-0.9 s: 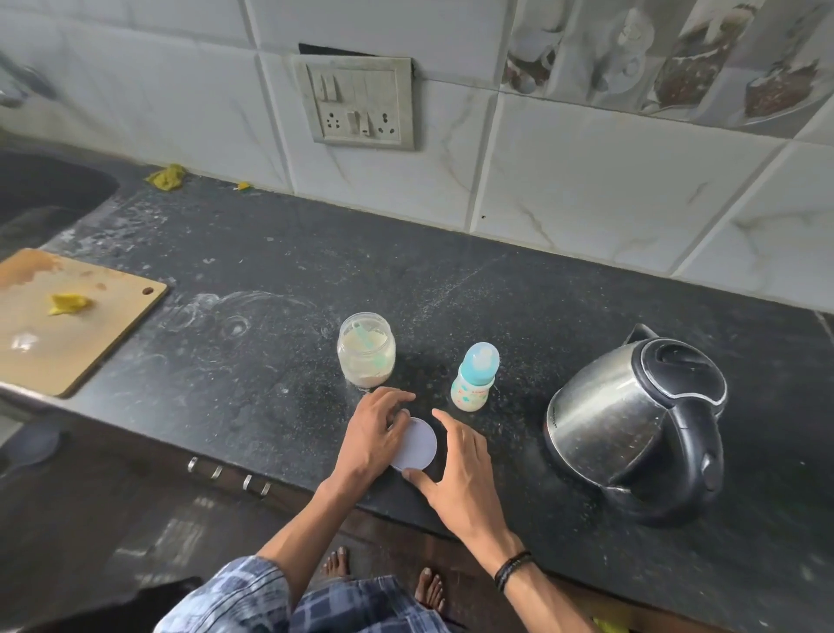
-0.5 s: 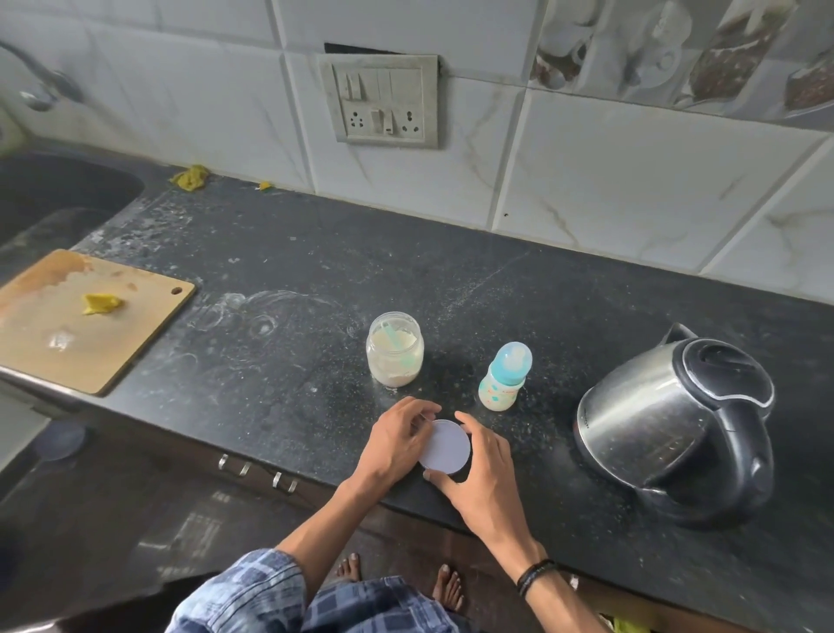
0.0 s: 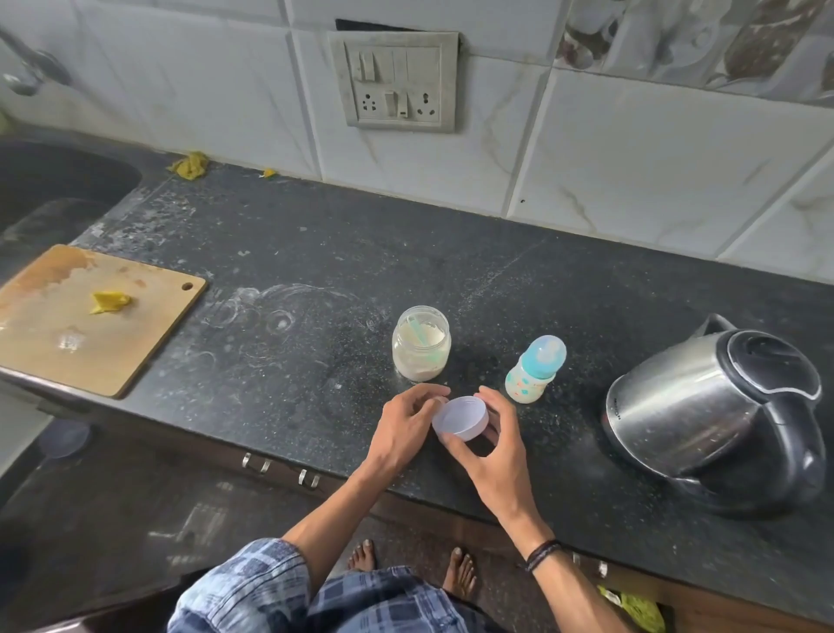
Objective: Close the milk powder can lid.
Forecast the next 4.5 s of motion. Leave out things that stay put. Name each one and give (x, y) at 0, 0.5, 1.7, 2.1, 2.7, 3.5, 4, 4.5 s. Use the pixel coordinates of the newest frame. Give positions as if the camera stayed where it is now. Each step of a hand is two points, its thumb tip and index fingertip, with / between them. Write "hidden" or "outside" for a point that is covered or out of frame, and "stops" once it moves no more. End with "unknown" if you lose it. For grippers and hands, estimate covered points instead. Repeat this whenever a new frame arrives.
round pale lavender plastic lid: (461, 418) (456, 365) (418, 323) stops
left hand: (434, 399)/(450, 392) (400, 386)/(410, 371) (437, 361)/(410, 315) stops
right hand: (443, 434)/(478, 389) (430, 380)/(469, 339) (398, 342)/(410, 297) (400, 341)/(415, 294) (409, 342)/(427, 295) (416, 347)/(427, 294) (414, 350)/(419, 295) (411, 340)/(422, 288)

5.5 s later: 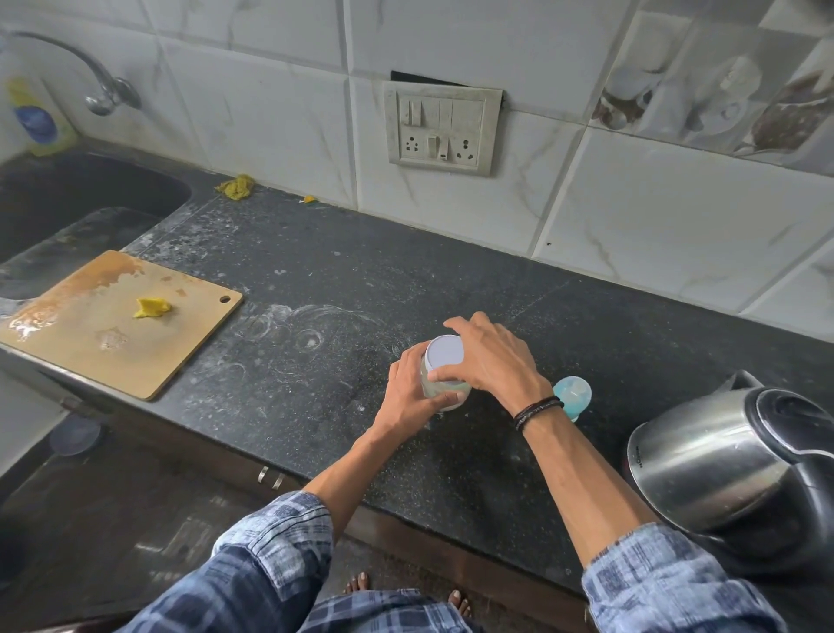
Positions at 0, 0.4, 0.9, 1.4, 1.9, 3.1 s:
right hand: (431, 373)/(450, 320) (436, 376)/(448, 322) (435, 376)/(444, 330) (427, 373)/(442, 333) (421, 365)/(441, 325) (420, 367)/(437, 332)

